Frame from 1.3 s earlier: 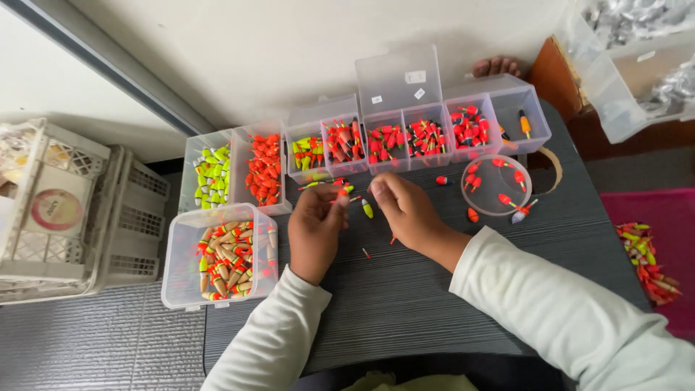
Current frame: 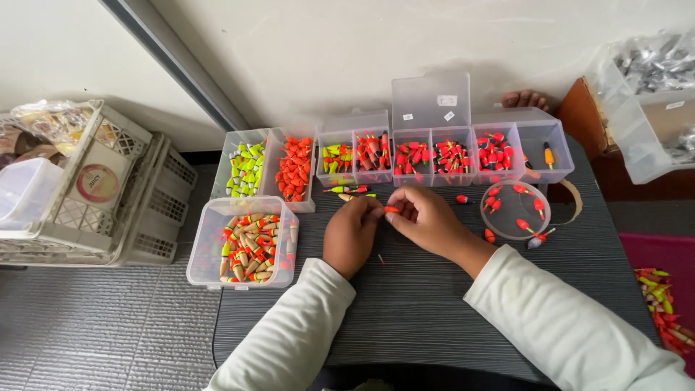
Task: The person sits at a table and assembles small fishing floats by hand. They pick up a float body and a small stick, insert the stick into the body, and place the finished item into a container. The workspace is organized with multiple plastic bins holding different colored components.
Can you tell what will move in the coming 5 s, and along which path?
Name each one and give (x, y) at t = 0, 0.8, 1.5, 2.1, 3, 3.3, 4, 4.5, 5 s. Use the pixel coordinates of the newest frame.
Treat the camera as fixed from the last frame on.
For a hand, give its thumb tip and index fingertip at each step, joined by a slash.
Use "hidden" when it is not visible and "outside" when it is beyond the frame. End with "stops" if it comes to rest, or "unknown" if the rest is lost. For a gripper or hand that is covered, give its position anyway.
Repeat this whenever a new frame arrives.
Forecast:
orange-red tipped fishing float: (390, 210) (385, 209) (384, 210) (385, 210) (360, 176) (310, 152) hidden hidden hidden
tan wooden float with red and yellow bands: (347, 198) (347, 198) (347, 198) (347, 198) (347, 198) (347, 198) (349, 196) (368, 199) (381, 205)
left hand: (380, 210)/(381, 209) (371, 207)/(376, 211) (373, 207)/(377, 211) (373, 207)/(378, 215) (374, 213)/(370, 211) (363, 205)/(363, 208) (328, 198)/(331, 200) (348, 198)/(343, 194) (368, 201)/(373, 205)
right hand: (390, 217)/(390, 202) (384, 211)/(385, 206) (384, 210)/(385, 208) (384, 207)/(383, 209) (363, 172)/(367, 179) (300, 158)/(306, 154) (353, 210)/(358, 194) (367, 209)/(375, 204) (382, 196)/(389, 218)

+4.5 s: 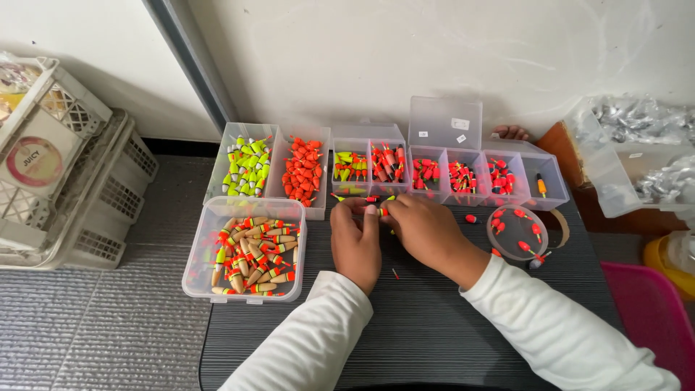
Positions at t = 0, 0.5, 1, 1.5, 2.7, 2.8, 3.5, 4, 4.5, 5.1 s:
tan wooden float with red and yellow bands: (380, 211) (396, 218) (394, 217) (394, 218) (394, 217) (396, 218) (396, 217) (393, 214) hidden hidden
left hand: (370, 208)/(362, 204) (392, 214)/(393, 218) (389, 213)/(397, 218) (387, 212)/(396, 217) (385, 207)/(395, 211) (390, 212)/(397, 216) (402, 218)/(402, 210) (395, 217)/(397, 208) (294, 253)/(298, 241) (377, 222)/(379, 216)
right hand: (384, 221)/(391, 217) (405, 209)/(407, 232) (407, 206)/(406, 228) (408, 207)/(408, 229) (411, 206)/(408, 227) (410, 206)/(409, 228) (413, 206)/(411, 227) (410, 203)/(407, 227) (395, 222)/(392, 214) (400, 214)/(399, 215)

